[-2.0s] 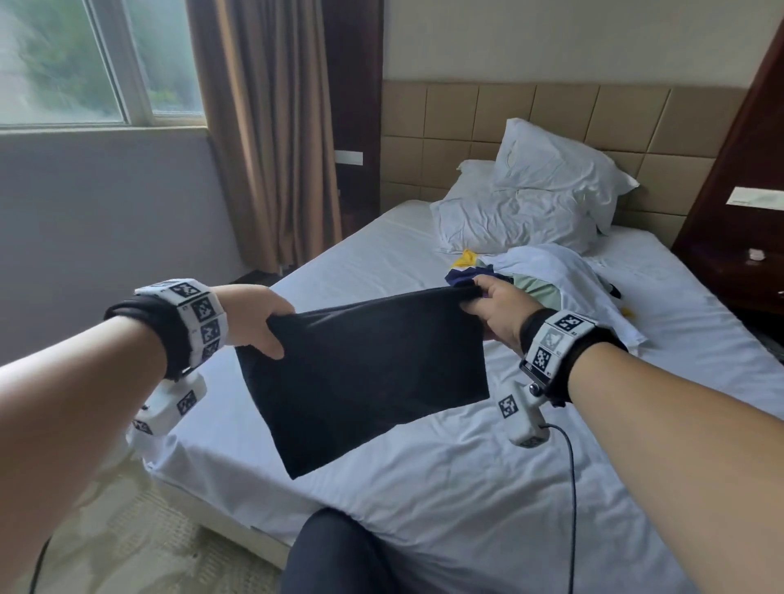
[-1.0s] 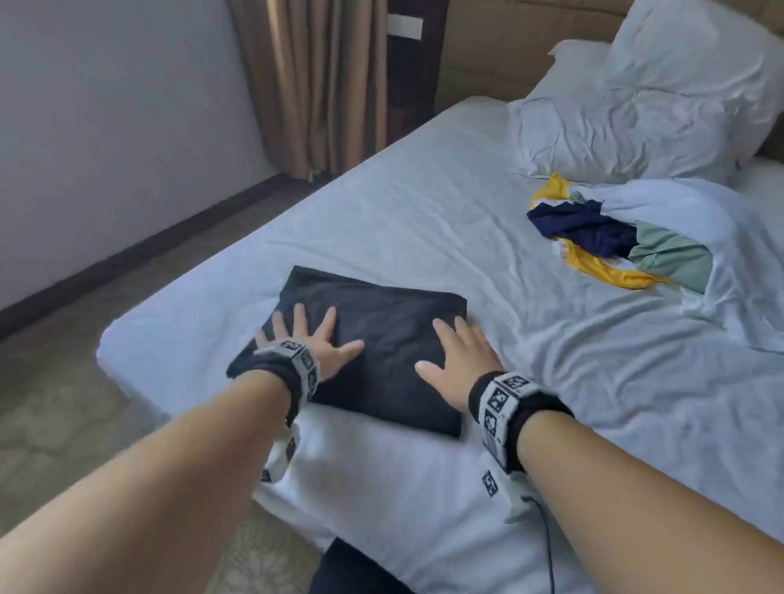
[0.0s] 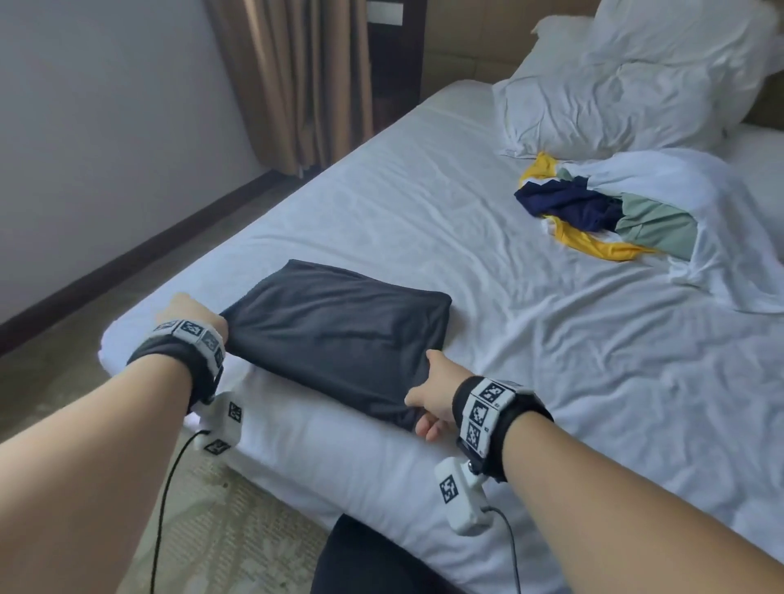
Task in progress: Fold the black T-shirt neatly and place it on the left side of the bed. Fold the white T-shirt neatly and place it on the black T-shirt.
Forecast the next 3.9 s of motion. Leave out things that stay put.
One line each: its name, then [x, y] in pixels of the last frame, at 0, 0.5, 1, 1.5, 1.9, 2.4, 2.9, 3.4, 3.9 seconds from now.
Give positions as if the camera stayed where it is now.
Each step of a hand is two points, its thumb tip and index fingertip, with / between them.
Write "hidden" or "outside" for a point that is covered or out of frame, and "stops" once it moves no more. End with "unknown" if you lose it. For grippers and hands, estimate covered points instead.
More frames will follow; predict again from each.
white T-shirt: [710, 214] [710, 214] [710, 214] [710, 214] [710, 214] [710, 214] [710, 214] [721, 233] outside
left hand: [212, 321]/[199, 324] [349, 349]/[320, 317] [354, 347]/[312, 320] [640, 384]/[609, 308] [669, 414]/[649, 332] [646, 402]/[641, 333] [642, 402]/[638, 334] [649, 403]/[643, 329] outside
right hand: [415, 399]/[424, 366] [393, 342]/[409, 305] [432, 356]/[435, 314] [662, 432]/[663, 389] [652, 433]/[655, 402] [704, 367]/[718, 364] [680, 356]/[708, 295] [716, 356]/[700, 352] outside

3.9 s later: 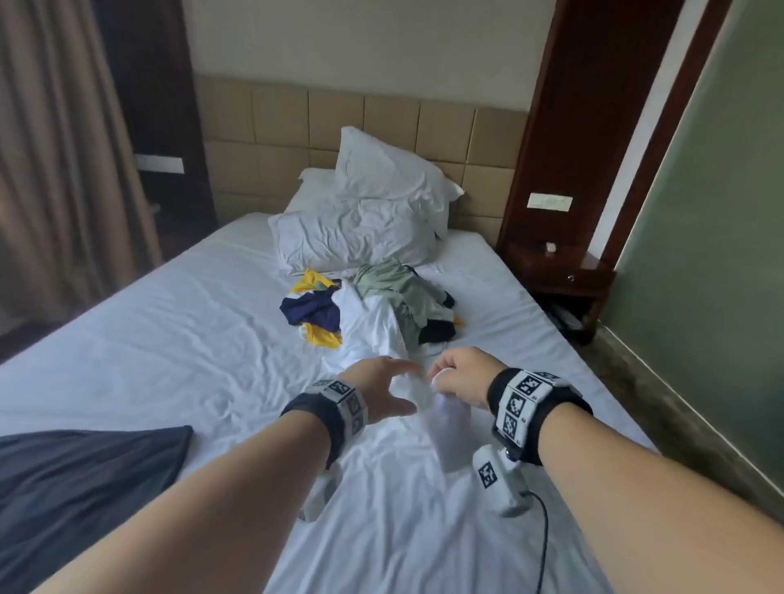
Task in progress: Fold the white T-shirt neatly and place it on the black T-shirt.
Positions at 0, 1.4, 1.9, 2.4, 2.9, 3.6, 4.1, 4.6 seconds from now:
white T-shirt: [390, 349] [427, 575] outside outside outside [528, 514] [552, 533] [513, 520]
left hand: [413, 406]/[422, 367] outside/[376, 544] [428, 524]/[430, 526] [403, 565]/[376, 581] [494, 509]/[505, 495] [463, 551]/[423, 509] [483, 522]/[473, 515] [390, 416]/[389, 405]
right hand: [438, 385]/[430, 384] outside/[529, 586] [509, 569]/[504, 561] outside [492, 513]/[498, 520] [510, 545]/[512, 533] [634, 491]/[629, 488] [578, 510]/[583, 517]

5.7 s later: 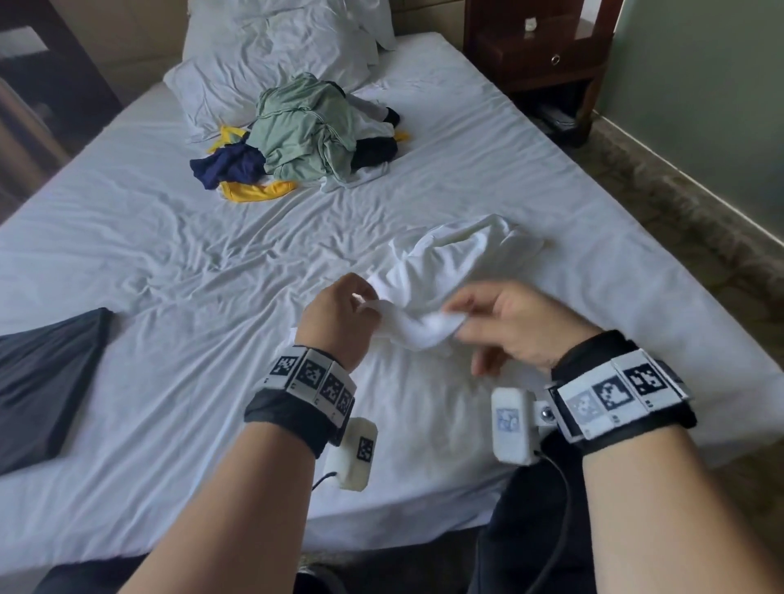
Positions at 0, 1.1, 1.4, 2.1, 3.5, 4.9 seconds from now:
white T-shirt: [435, 312] [356, 236] [185, 126] [138, 255] [279, 339] hidden
left hand: [372, 308]/[377, 303] [258, 106]/[253, 130] outside outside [163, 323]/[163, 324] unknown
right hand: [448, 325]/[440, 313] [447, 152]/[458, 155] outside outside [419, 240]/[434, 229] unknown

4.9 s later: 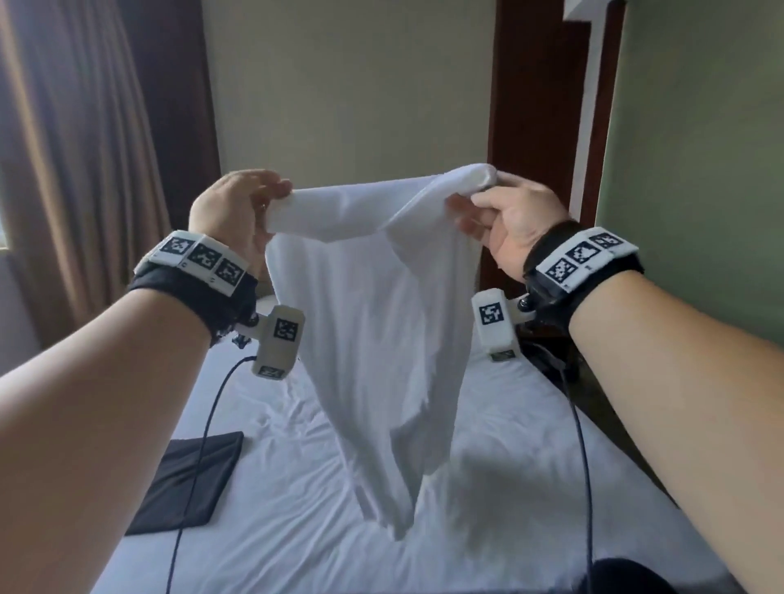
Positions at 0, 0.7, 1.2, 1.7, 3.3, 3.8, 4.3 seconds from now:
white T-shirt: [380, 325] [420, 498] [420, 371] [401, 295] [412, 451] [415, 477] [422, 505]
left hand: [276, 191]/[280, 184] [340, 407]/[319, 408] [358, 261]/[358, 272] [335, 277]/[334, 276] unknown
right hand: [475, 205]/[469, 182] [483, 387]/[481, 394] [481, 279]/[479, 274] [471, 270]/[460, 269] [536, 464]/[534, 457] unknown

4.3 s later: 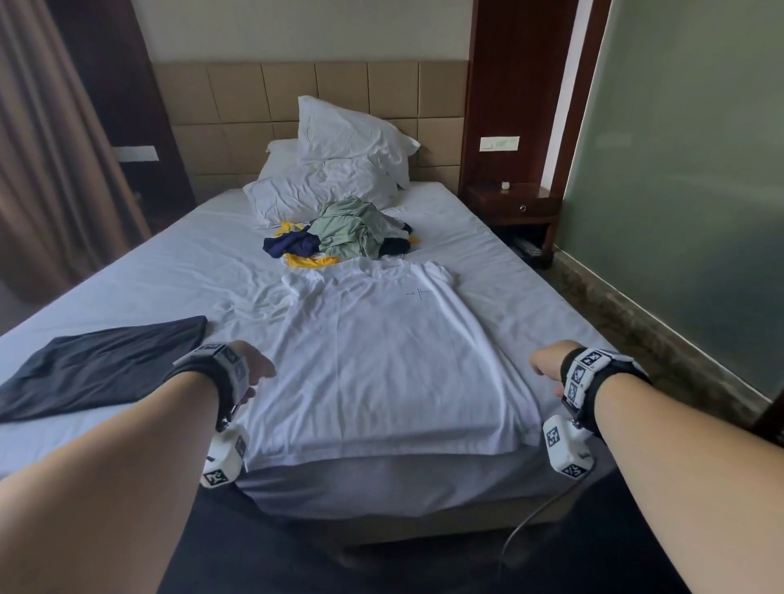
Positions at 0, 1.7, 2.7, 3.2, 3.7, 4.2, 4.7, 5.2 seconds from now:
white T-shirt: [382, 365] [414, 336] [418, 340] [419, 339] [421, 338] [420, 339] [423, 331] [427, 319]
left hand: [267, 376]/[259, 380] [426, 283]/[415, 286] [436, 286]/[413, 283] [436, 286]/[412, 284] [437, 287]/[413, 283] [439, 288]/[413, 283] [481, 291]/[457, 279] [477, 285]/[456, 276]
right hand: [544, 358]/[548, 361] [469, 249]/[472, 250] [475, 263]/[485, 266] [487, 273]/[501, 283] [499, 285]/[504, 293] [472, 297]/[493, 282] [496, 285]/[508, 279] [498, 263]/[501, 261]

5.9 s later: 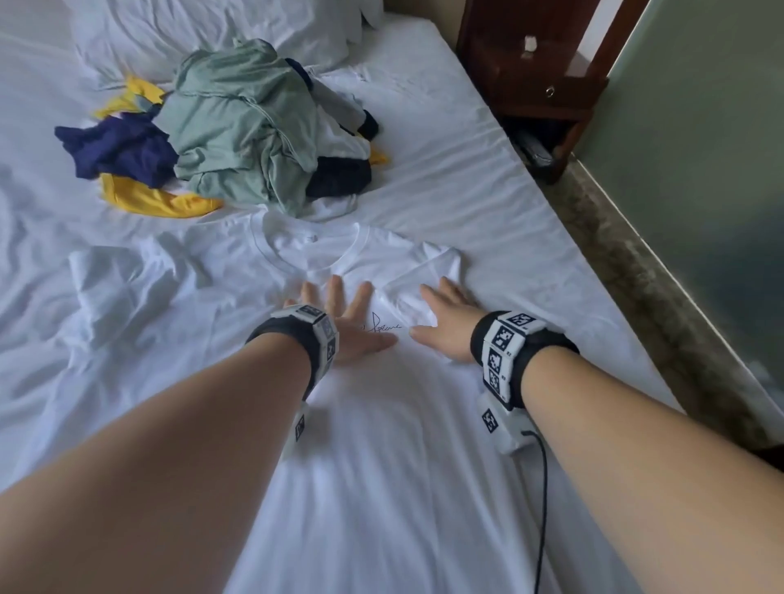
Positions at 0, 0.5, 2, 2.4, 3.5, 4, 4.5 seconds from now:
white T-shirt: [337, 416] [333, 423] [223, 423] [188, 428] [184, 429] [226, 419] [230, 423]
left hand: [396, 338]/[368, 287] [389, 276]/[367, 286] [114, 293]/[102, 298] [35, 268]/[11, 253] [42, 282]/[33, 269] [107, 350]/[134, 289] [127, 368]/[139, 294]
right hand: [409, 331]/[425, 283] [467, 320]/[478, 294] [135, 327]/[166, 290] [79, 321]/[125, 272] [122, 269]/[140, 274] [147, 277]/[165, 240] [129, 308]/[165, 279]

